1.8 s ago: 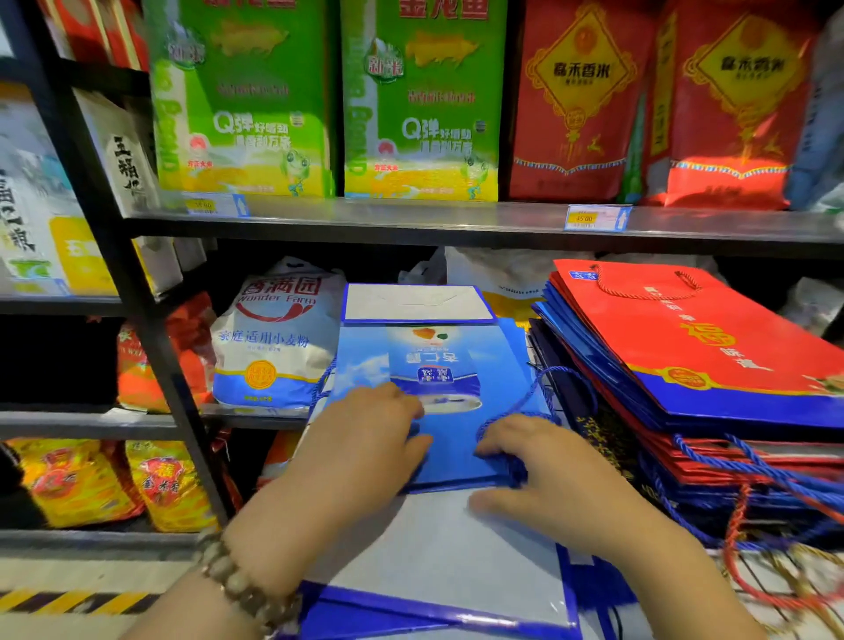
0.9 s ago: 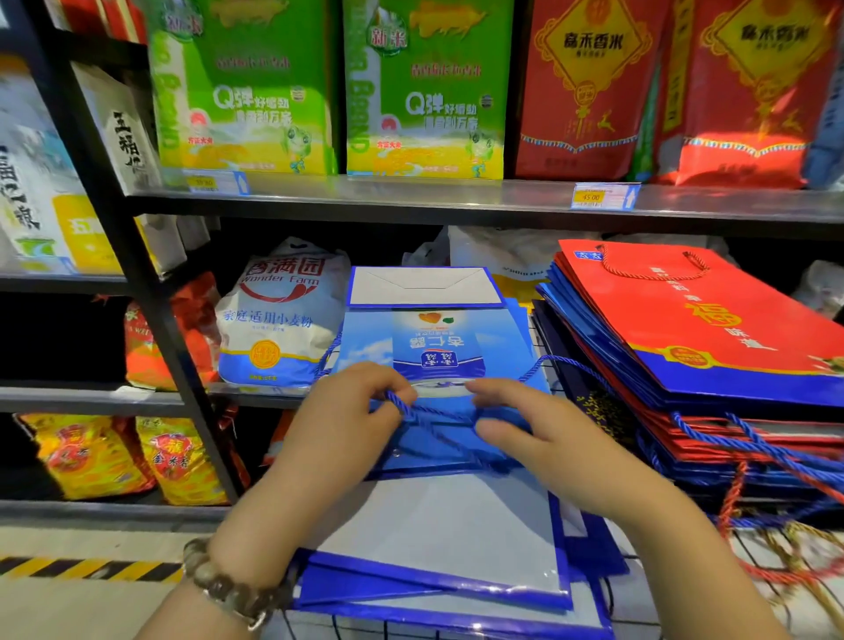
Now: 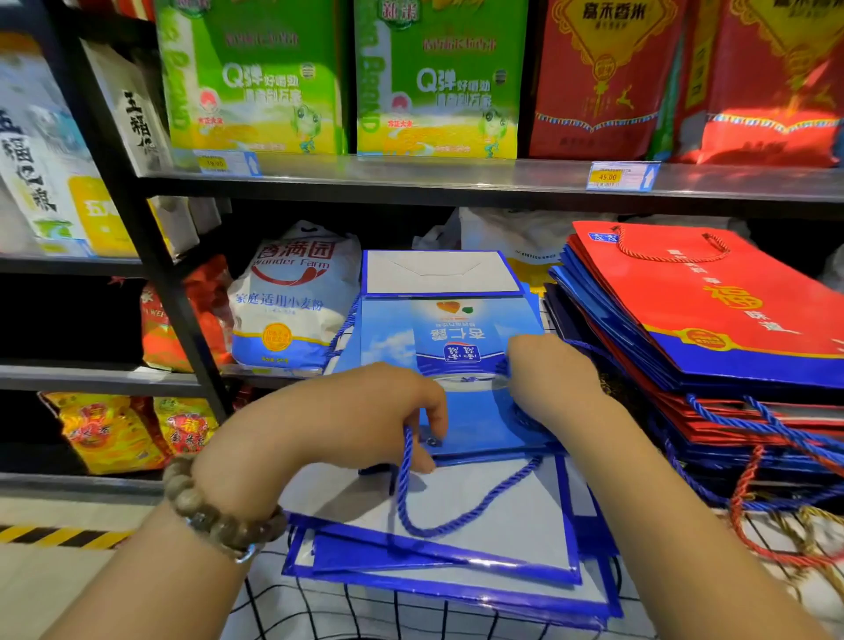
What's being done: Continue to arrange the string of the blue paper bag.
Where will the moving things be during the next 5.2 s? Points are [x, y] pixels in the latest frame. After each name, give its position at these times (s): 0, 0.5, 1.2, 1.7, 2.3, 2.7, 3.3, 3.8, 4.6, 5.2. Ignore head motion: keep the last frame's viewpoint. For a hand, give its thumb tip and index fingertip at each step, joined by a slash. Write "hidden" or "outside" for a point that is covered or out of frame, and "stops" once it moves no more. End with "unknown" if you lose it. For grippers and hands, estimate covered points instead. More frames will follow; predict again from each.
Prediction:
blue paper bag with rope handles: [452, 346] [459, 338] [457, 349] [452, 347] [448, 344] [448, 345] [456, 347] [457, 350] [456, 345] [524, 228]
left hand: [425, 455]/[451, 434] [486, 403]/[489, 388] [439, 356]/[437, 348] [426, 453]/[417, 407] [422, 443]/[415, 365] [412, 421]/[402, 390] [412, 445]/[406, 452] [406, 406]/[421, 396] [339, 371]/[324, 398] [498, 375]/[487, 301]
right hand: [511, 370]/[515, 364] [530, 363]/[507, 339] [435, 390]/[437, 392] [426, 429]/[424, 411] [433, 417]/[433, 400] [437, 428]/[399, 392] [446, 411]/[413, 376] [456, 421]/[424, 403] [459, 394]/[433, 382] [589, 224]/[599, 210]

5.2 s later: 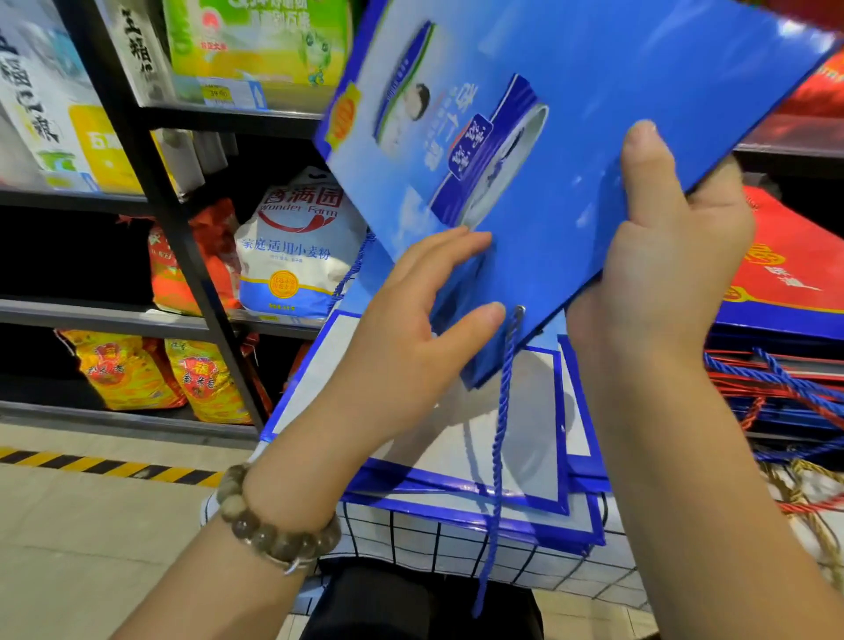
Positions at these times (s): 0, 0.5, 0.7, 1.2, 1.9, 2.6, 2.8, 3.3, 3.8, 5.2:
blue paper bag with rope handles: [541, 152] [430, 282] [431, 283] [432, 284] [458, 285] [436, 262] [432, 289] [420, 307] [421, 309] [431, 305]
left hand: [503, 307]/[496, 234] [448, 380]/[448, 315] [457, 388]/[450, 333] [427, 317]/[410, 358] [449, 253]/[477, 257] [503, 288]/[505, 305] [505, 387]/[493, 364] [484, 414]/[492, 363] [469, 392]/[449, 406] [515, 382]/[497, 394]
right hand: [612, 152]/[624, 134] [505, 345]/[500, 368] [463, 393]/[505, 432] [422, 361]/[431, 396] [494, 373]/[495, 411] [515, 333]/[524, 345] [536, 333]/[539, 330] [504, 363]/[513, 386] [498, 378]/[518, 403] [505, 391]/[522, 402]

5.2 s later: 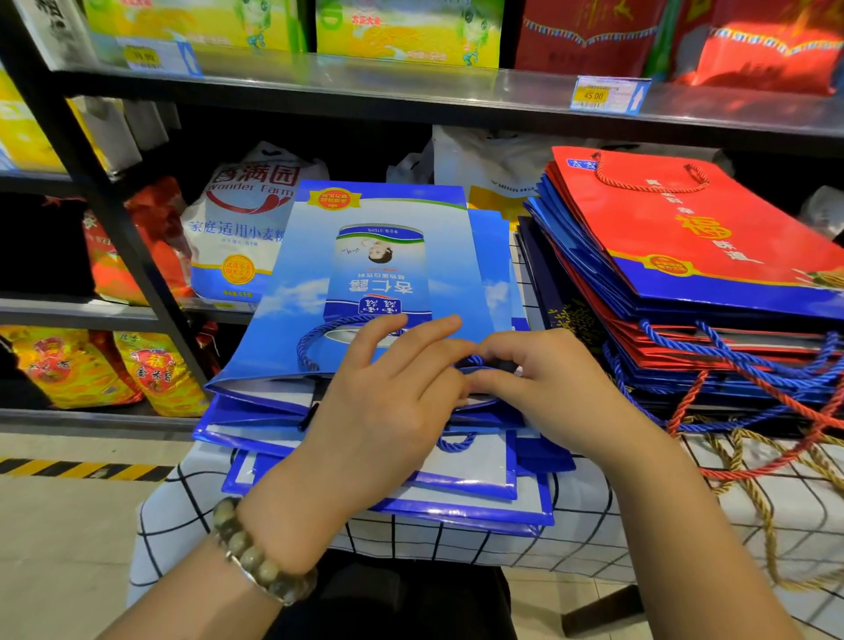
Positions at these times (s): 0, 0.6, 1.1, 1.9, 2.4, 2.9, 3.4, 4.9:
blue paper bag with rope handles: [376, 288] [387, 292] [390, 285] [384, 281] [401, 220] outside [590, 22] [680, 241]
left hand: [463, 366]/[447, 379] [476, 366]/[457, 384] [439, 365]/[444, 366] [360, 319]/[371, 339] [306, 255]/[314, 228] [274, 57]/outside [461, 35]/outside [687, 291]/[653, 263]
right hand: [456, 376]/[474, 386] [467, 396]/[469, 391] [475, 403]/[485, 409] [450, 401]/[435, 362] [531, 275]/[546, 242] [529, 119]/[557, 98] [699, 103]/[712, 41] [670, 281]/[680, 257]

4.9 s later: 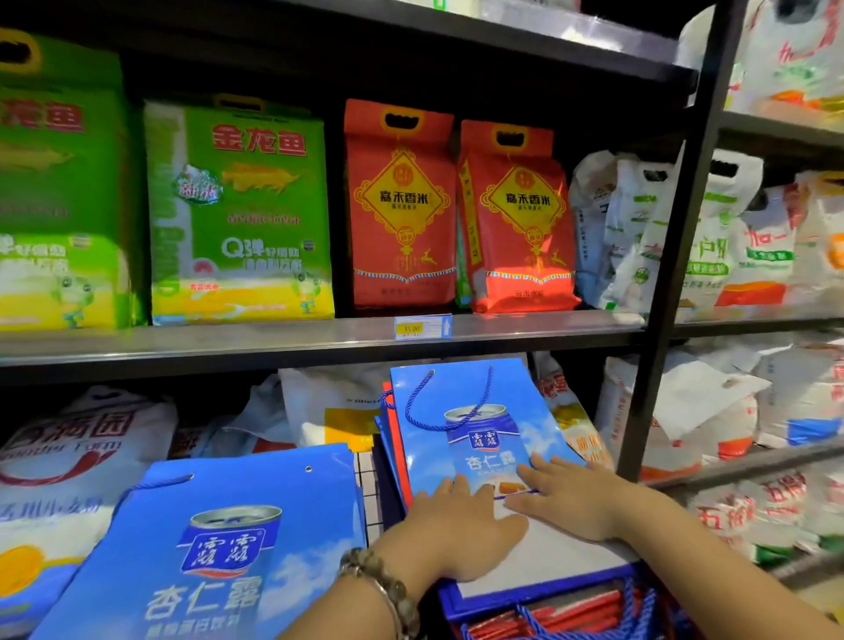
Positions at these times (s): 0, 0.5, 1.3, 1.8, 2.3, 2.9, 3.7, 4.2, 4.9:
blue paper bag with rope handles: [494, 468] [500, 450] [509, 437] stops
blue paper bag with rope handles: [211, 587] [211, 587] [181, 619] [189, 596] [160, 417] [202, 606] [214, 593] [211, 610] [179, 632]
left hand: [520, 513]/[491, 477] [436, 514]/[418, 469] [331, 590]/[313, 518] [262, 509]/[272, 487] [73, 241]/[131, 257] [147, 435]/[162, 421] [107, 601]/[86, 612] outside outside
right hand: [507, 498]/[514, 461] [459, 447]/[467, 436] [231, 516]/[281, 453] [269, 434]/[280, 410] [247, 231]/[247, 244] [221, 477]/[190, 447] outside outside/[248, 593] outside

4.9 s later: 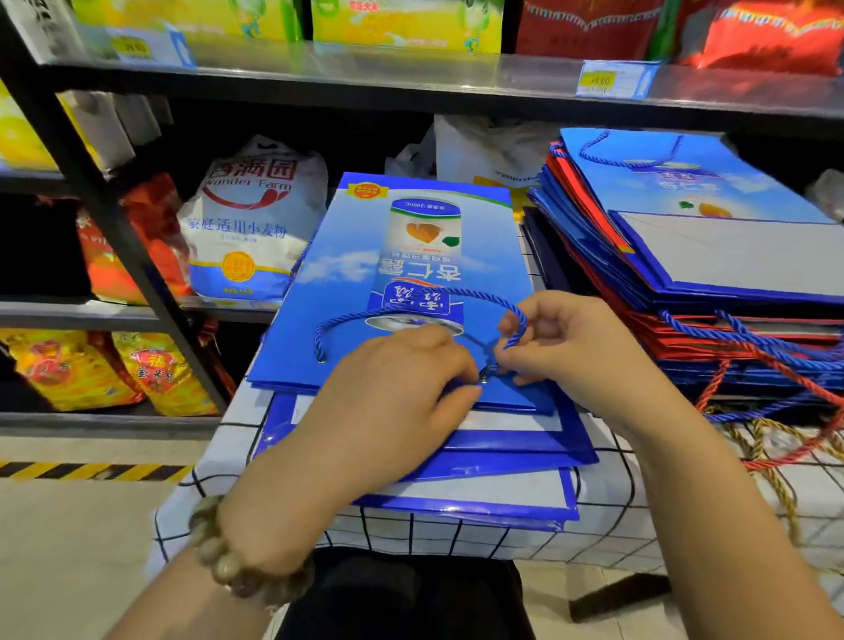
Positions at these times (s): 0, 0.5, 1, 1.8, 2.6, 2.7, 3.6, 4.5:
blue paper bag with rope handles: [415, 284] [413, 296] [414, 294] [416, 292] [418, 292] [418, 292] [413, 276] [419, 264]
left hand: [481, 384]/[469, 375] [479, 427]/[461, 407] [482, 407]/[467, 393] [482, 405]/[455, 414] [489, 352]/[501, 318] [464, 336]/[473, 302] [474, 302]/[458, 296] [404, 357]/[416, 371]
right hand: [493, 353]/[499, 337] [488, 376]/[487, 356] [477, 386]/[472, 359] [502, 378]/[476, 339] [506, 404]/[514, 384] [504, 403]/[507, 386] [553, 298]/[604, 232] [480, 353]/[486, 307]

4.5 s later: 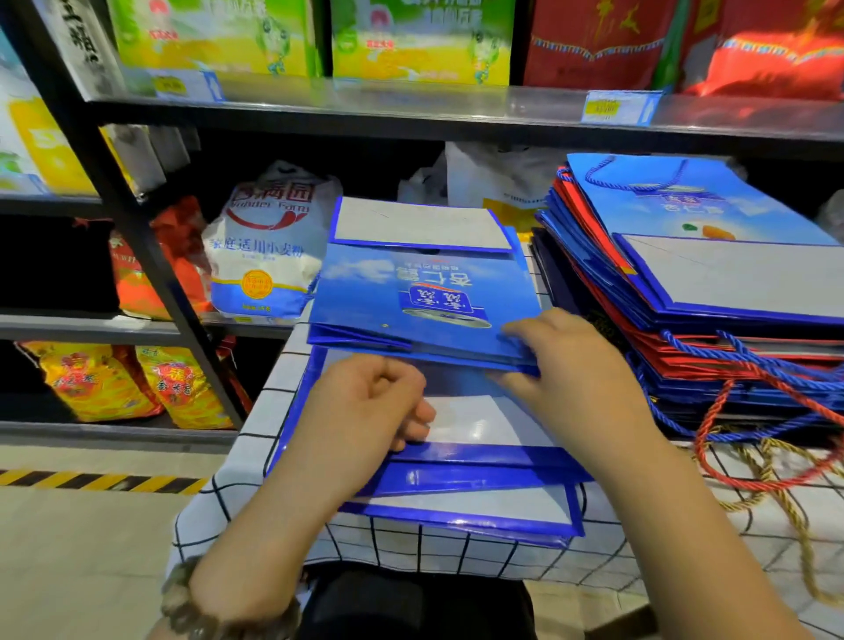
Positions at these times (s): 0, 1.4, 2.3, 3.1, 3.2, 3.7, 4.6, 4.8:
blue paper bag with rope handles: [429, 284] [470, 307] [451, 318] [450, 319] [452, 320] [457, 319] [466, 315] [467, 318]
left hand: [413, 373]/[424, 386] [474, 292]/[477, 315] [413, 410]/[391, 362] [413, 403]/[383, 397] [410, 398]/[382, 399] [398, 393]/[349, 424] [414, 359]/[406, 336] [386, 333]/[385, 318]
right hand: [486, 370]/[492, 325] [555, 263]/[553, 262] [394, 363]/[416, 368] [367, 378]/[401, 390] [367, 381]/[405, 397] [412, 400]/[410, 416] [414, 424]/[435, 412] [425, 420]/[451, 425]

